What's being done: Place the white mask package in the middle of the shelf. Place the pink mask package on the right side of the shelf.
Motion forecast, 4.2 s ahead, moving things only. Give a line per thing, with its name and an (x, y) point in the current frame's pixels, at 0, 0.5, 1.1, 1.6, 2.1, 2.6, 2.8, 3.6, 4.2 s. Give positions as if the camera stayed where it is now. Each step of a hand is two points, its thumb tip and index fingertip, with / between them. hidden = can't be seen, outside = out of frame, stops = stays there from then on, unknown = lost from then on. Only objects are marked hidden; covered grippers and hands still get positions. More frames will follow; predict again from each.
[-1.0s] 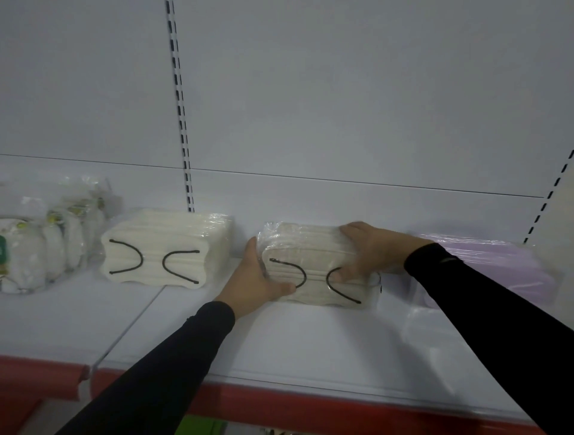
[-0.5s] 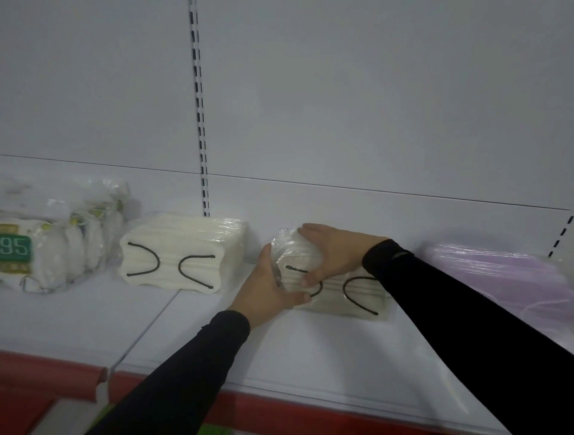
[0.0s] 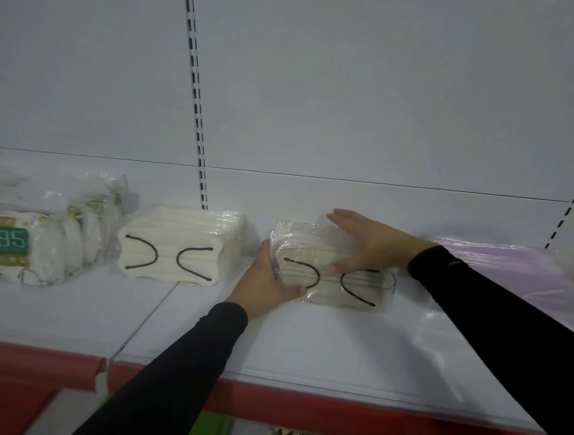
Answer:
left hand: (308, 290)/(285, 242) (309, 296)/(279, 234) (309, 283)/(271, 230) (289, 256)/(276, 242) (289, 246)/(263, 235) (336, 234)/(322, 204) (382, 252)/(366, 223) (514, 295)/(442, 245) (482, 308)/(431, 262)
right hand: (328, 269)/(330, 209) (357, 301)/(379, 272) (361, 294)/(377, 267) (365, 277)/(372, 265) (377, 272)/(393, 257) (440, 266)/(462, 223) (507, 296)/(530, 255) outside (536, 318)/(526, 273)

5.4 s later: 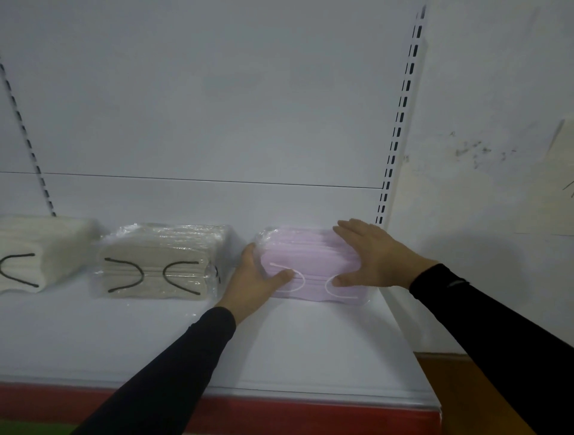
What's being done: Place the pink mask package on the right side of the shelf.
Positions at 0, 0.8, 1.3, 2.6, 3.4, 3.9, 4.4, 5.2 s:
left hand: (294, 272)/(267, 246) (296, 279)/(269, 249) (292, 281)/(270, 248) (296, 279)/(265, 252) (293, 282)/(273, 251) (298, 284)/(271, 243) (296, 275)/(272, 244) (289, 277)/(267, 248)
right hand: (332, 280)/(337, 223) (301, 280)/(306, 222) (291, 282)/(296, 222) (322, 281)/(325, 225) (340, 286)/(340, 229) (349, 295)/(361, 256) (339, 281)/(354, 257) (336, 283)/(352, 251)

